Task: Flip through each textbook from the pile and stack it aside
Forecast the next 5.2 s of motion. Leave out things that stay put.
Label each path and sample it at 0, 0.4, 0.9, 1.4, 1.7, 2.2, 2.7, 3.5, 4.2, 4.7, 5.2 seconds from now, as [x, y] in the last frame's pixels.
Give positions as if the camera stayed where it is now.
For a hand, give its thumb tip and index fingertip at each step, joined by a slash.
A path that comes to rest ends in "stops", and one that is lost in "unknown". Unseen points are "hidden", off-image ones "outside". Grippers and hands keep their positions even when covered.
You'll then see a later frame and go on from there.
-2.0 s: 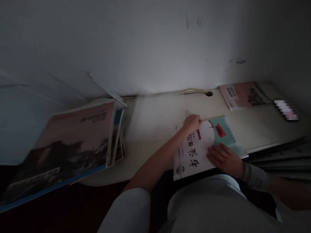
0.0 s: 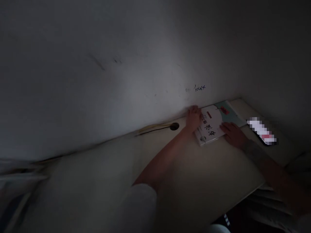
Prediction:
white and teal calligraphy textbook: [217, 121] [215, 123] [211, 136] stops
pink world history textbook with blue strip: outside outside outside outside outside outside outside outside outside [137, 228] [143, 208]
clear plastic book cover: hidden hidden outside outside outside outside [171, 202] [158, 224] [174, 213] stops
left hand: [202, 115]/[201, 111] [199, 127]/[193, 118] [117, 219]/[111, 198] [130, 226]/[136, 209] outside outside unknown
right hand: [226, 134]/[220, 127] [225, 134]/[220, 124] [155, 196]/[152, 177] [146, 194]/[145, 178] [166, 179]/[165, 167] [191, 184]/[190, 169] [195, 183]/[191, 168] [189, 186]/[186, 167] [185, 206]/[180, 187] [162, 209]/[136, 203] [156, 227]/[161, 190]

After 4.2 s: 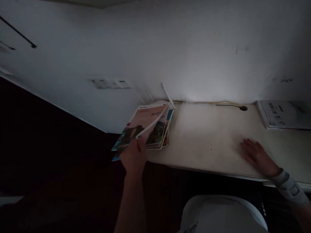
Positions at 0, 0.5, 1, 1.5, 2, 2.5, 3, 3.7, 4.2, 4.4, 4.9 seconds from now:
pink world history textbook with blue strip: [142, 129] [222, 140] [219, 139] [220, 138] [223, 132] [218, 143] [214, 140] [210, 138] [207, 137] [208, 137] [214, 140]
clear plastic book cover: [231, 149] [231, 149] [231, 149] [231, 149] [231, 149] [231, 149] [231, 149] [231, 149] [231, 149] [231, 149] [254, 143]
left hand: [142, 141]/[143, 145] [236, 157]/[237, 160] [234, 139]/[235, 143] [233, 139]/[233, 145] [195, 127]/[195, 130] [179, 142]/[180, 144] [255, 141]/[248, 129] [245, 142]/[238, 128] [239, 133]/[231, 122] [241, 133]/[232, 123] [255, 145]/[249, 132]
right hand: [243, 155]/[240, 144] [246, 134]/[223, 130] [232, 147]/[235, 133] [235, 146]/[237, 133] [259, 130]/[260, 134] [262, 139]/[259, 134] [251, 140]/[244, 135] [254, 143]/[253, 136] [259, 141]/[254, 136] [258, 140]/[252, 134] [263, 140]/[260, 133]

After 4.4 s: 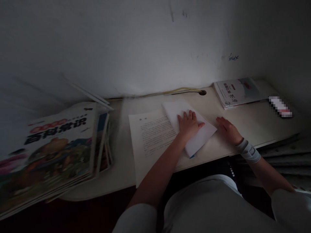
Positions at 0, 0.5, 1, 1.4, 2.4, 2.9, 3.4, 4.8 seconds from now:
pink world history textbook with blue strip: [174, 133] [181, 135] [182, 135] [185, 134] [186, 132] [180, 135] [180, 136] [187, 136]
clear plastic book cover: [214, 133] [217, 128] [218, 129] [220, 131] [218, 137] [216, 137] [213, 135] [213, 133]
left hand: [204, 122]/[194, 113] [217, 129]/[211, 118] [214, 127]/[206, 114] [219, 126]/[210, 114] [213, 125]/[206, 113] [208, 129]/[201, 117] [209, 129]/[202, 116] [207, 126]/[198, 114]
right hand: [219, 124]/[214, 119] [223, 122]/[221, 117] [221, 125]/[220, 117] [221, 124]/[220, 117] [204, 169]/[208, 143] [225, 136]/[227, 124] [212, 136]/[212, 122] [219, 117]/[222, 108]

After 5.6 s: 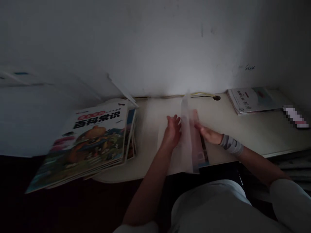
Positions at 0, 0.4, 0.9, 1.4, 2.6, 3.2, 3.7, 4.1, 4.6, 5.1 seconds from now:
pink world history textbook with blue strip: [192, 139] [183, 141] [189, 139] [190, 139] [222, 130] [239, 128] [232, 140] [227, 137] [226, 138] [224, 137]
clear plastic book cover: [189, 133] [181, 142] [187, 139] [189, 140] [225, 132] [241, 132] [226, 137] [177, 154] [181, 148] [181, 148]
left hand: [167, 117]/[178, 115] [150, 128]/[168, 127] [174, 134]/[174, 130] [166, 132]/[163, 132] [199, 123]/[209, 130] [231, 111]/[231, 113] [223, 119]/[224, 116] [151, 146]/[151, 145] [224, 152]/[216, 137] [217, 151]/[210, 135]
right hand: [195, 131]/[190, 119] [189, 146]/[185, 132] [206, 133]/[205, 123] [202, 128]/[202, 124] [245, 123]/[233, 118] [247, 115]/[235, 100] [238, 126]/[235, 120] [229, 139]/[233, 129] [235, 136]/[240, 126] [237, 132]/[239, 122]

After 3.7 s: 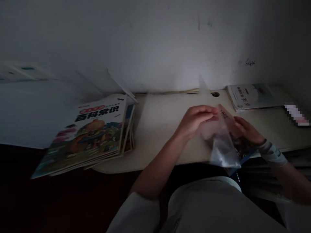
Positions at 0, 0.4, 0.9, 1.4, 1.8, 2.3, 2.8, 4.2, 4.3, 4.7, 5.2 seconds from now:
pink world history textbook with blue strip: [228, 137] [224, 134] [223, 135] [221, 134] [222, 133] [222, 133] [218, 131] [216, 131] [220, 130] [220, 132] [215, 135]
clear plastic book cover: [219, 133] [170, 149] [173, 143] [173, 143] [173, 143] [173, 143] [173, 143] [173, 143] [173, 143] [173, 143] [172, 139]
left hand: [215, 115]/[217, 112] [146, 140]/[146, 139] [219, 149]/[213, 134] [213, 148]/[206, 132] [214, 148]/[207, 132] [215, 144]/[209, 130] [209, 130]/[209, 134] [203, 117]/[214, 122] [212, 117]/[220, 120] [197, 130]/[196, 134] [181, 132]/[174, 126]
right hand: [235, 123]/[232, 117] [226, 136]/[231, 126] [232, 133]/[237, 123] [234, 130]/[237, 120] [236, 128]/[240, 118] [235, 130]/[232, 116] [216, 133]/[210, 121] [203, 120]/[195, 108] [208, 119]/[201, 106] [205, 130]/[200, 118] [191, 137]/[188, 128]

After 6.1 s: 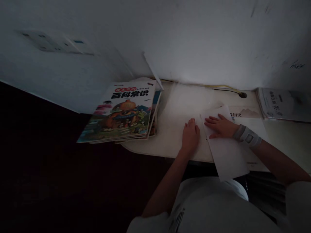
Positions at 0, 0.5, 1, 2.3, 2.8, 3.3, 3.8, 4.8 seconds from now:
pink world history textbook with blue strip: [236, 141] [230, 137] [229, 135] [231, 136] [232, 137] [229, 136] stops
left hand: [196, 126]/[195, 120] [200, 138]/[203, 129] [196, 140]/[202, 131] [194, 150]/[200, 138] [201, 147]/[203, 136] [225, 149]/[219, 129] [240, 178]/[242, 150] [238, 180]/[235, 157]
right hand: [208, 138]/[204, 124] [203, 124]/[201, 112] [208, 163]/[203, 151] [204, 156]/[199, 148] [216, 132]/[213, 120] [215, 114]/[217, 103] [220, 112]/[220, 102] [214, 118]/[213, 106]

